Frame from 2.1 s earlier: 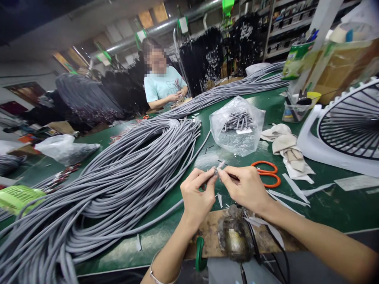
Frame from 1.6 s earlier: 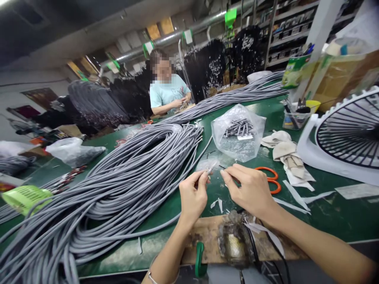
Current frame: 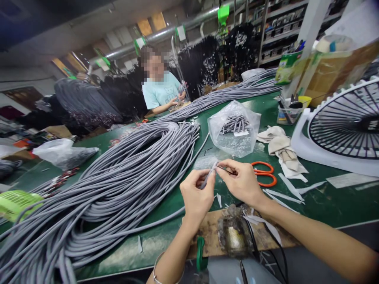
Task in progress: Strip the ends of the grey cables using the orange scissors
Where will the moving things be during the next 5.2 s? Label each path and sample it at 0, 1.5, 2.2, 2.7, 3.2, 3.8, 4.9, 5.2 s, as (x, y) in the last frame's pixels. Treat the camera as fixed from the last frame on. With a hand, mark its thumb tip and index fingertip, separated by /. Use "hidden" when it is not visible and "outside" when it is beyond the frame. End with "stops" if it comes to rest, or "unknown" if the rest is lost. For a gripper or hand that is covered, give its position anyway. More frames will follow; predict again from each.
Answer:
grey cable: (211, 171) (208, 178) (215, 173) (217, 174) (220, 177) (219, 178) (214, 171) (219, 178)
thin dark blade: (225, 169) (221, 181) (237, 156) (240, 170) (238, 169) (235, 169) (233, 158) (236, 156)
left hand: (214, 173)/(214, 172) (211, 170)/(212, 173) (214, 175)/(219, 179) (217, 179)/(224, 175) (218, 181)/(226, 177) (215, 181)/(224, 176) (214, 176)/(219, 174) (222, 182)/(226, 177)
right hand: (218, 168)/(215, 170) (211, 180)/(208, 183) (225, 162)/(222, 163) (217, 173)/(231, 181) (212, 176)/(223, 185) (223, 174)/(225, 178) (220, 169)/(221, 176) (223, 166)/(224, 172)

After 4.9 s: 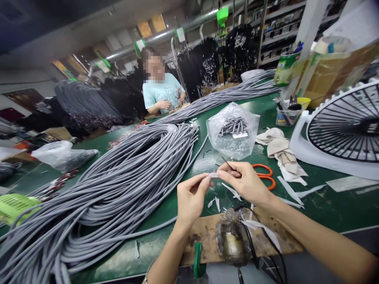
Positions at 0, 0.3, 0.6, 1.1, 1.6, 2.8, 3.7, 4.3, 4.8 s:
orange-handled scissors: (263, 176) (263, 176) (263, 176) (263, 176) (249, 175) (211, 164) (216, 166) (221, 165) (226, 169)
grey cable: (211, 175) (217, 183) (206, 174) (207, 182) (200, 173) (190, 177) (187, 179) (189, 189) (186, 174)
thin dark blade: (228, 164) (231, 161) (226, 166) (221, 184) (204, 203) stops
left hand: (211, 179)/(216, 178) (220, 186)/(224, 181) (211, 178)/(209, 167) (208, 179)/(213, 173) (205, 176)/(207, 170) (205, 176)/(203, 172) (198, 170)/(202, 168) (197, 169)/(200, 174) (192, 173)/(197, 170)
right hand: (217, 173)/(218, 179) (220, 170)/(222, 175) (214, 175)/(217, 179) (212, 187)/(221, 197) (265, 178)/(259, 177) (201, 169)/(208, 167) (204, 173)/(212, 170) (207, 170)/(215, 169) (215, 170)/(223, 169)

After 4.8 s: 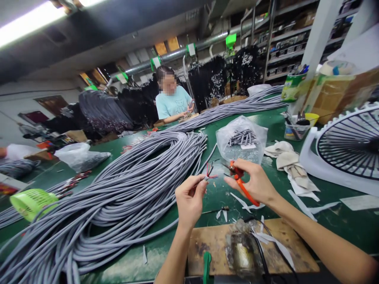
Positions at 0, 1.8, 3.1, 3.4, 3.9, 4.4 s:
orange-handled scissors: (238, 178) (249, 198) stops
grey cable: (205, 179) outside (100, 275) stops
grey cable: (210, 155) (210, 155) (202, 166) (188, 149) (228, 174) (227, 177)
thin dark blade: (213, 211) (213, 211) (233, 171) (240, 165) (267, 159) (251, 168)
left hand: (206, 180)/(210, 178) outside (200, 183)/(197, 181) (191, 158)/(191, 153) (225, 181)/(228, 180) (235, 179)/(238, 176)
right hand: (227, 179)/(235, 178) (218, 204)/(220, 206) (228, 172)/(229, 175) (231, 164)/(229, 166) (241, 157)/(238, 161) (233, 168)/(234, 173)

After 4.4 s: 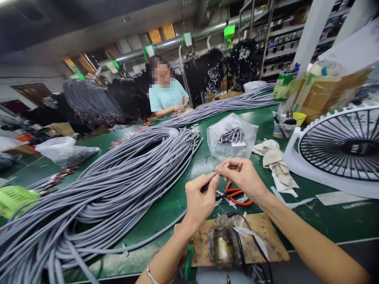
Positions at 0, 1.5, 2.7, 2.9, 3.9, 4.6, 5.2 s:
grey cable: (214, 174) (211, 172) (209, 167) (211, 168) (211, 171) (211, 168) (213, 182)
thin dark blade: (232, 167) (227, 177) (226, 171) (226, 174) (225, 172) (223, 169) (220, 178)
left hand: (218, 177)/(222, 174) (209, 177)/(211, 171) (205, 174)/(208, 169) (207, 175)/(210, 169) (204, 174)/(208, 171) (207, 173)/(211, 175) (215, 181)/(212, 192)
right hand: (216, 167)/(218, 172) (217, 175)/(214, 180) (219, 168)/(219, 171) (218, 170)/(219, 173) (215, 173)/(215, 183) (213, 170)/(211, 175) (214, 183)/(211, 180)

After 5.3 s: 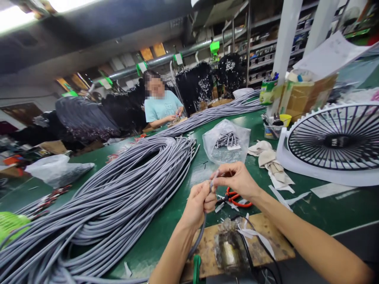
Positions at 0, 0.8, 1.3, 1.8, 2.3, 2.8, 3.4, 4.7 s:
grey cable: (212, 183) (200, 181) (212, 183) (213, 183) (212, 183) (215, 185) (203, 179) (203, 178)
thin dark blade: (220, 182) (217, 197) (229, 176) (231, 176) (223, 184) (226, 175) (216, 177) (218, 186)
left hand: (214, 182)/(214, 192) (202, 175)/(208, 170) (211, 185)/(217, 187) (210, 182)/(214, 192) (212, 187)/(217, 187) (212, 189)/(215, 185) (203, 183)/(207, 178) (204, 183)/(207, 180)
right hand: (212, 181)/(214, 181) (210, 192)/(207, 194) (214, 178)/(215, 184) (215, 177)/(218, 179) (214, 179)/(219, 188) (211, 176)/(222, 187) (216, 180)/(215, 181) (210, 184)/(211, 196)

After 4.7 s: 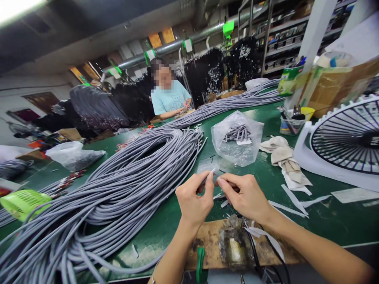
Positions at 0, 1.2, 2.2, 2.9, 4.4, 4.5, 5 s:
orange-handled scissors: (231, 194) (231, 194) (231, 194) (231, 194) (224, 176) (229, 166) (221, 166)
grey cable: (211, 173) (220, 184) (218, 173) (212, 172) (202, 168) (203, 167) (205, 169)
thin dark blade: (227, 182) (238, 176) (236, 176) (228, 182) (268, 183) stops
left hand: (212, 178)/(215, 175) (216, 185)/(226, 182) (215, 180)/(222, 177) (209, 173)/(214, 166) (204, 170)/(206, 166) (206, 172)/(206, 167) (210, 172)/(207, 162)
right hand: (219, 180)/(218, 191) (227, 179)/(229, 184) (223, 178)/(222, 174) (219, 186)/(228, 193) (217, 171)/(230, 176) (215, 167)/(230, 172) (213, 168)/(217, 167)

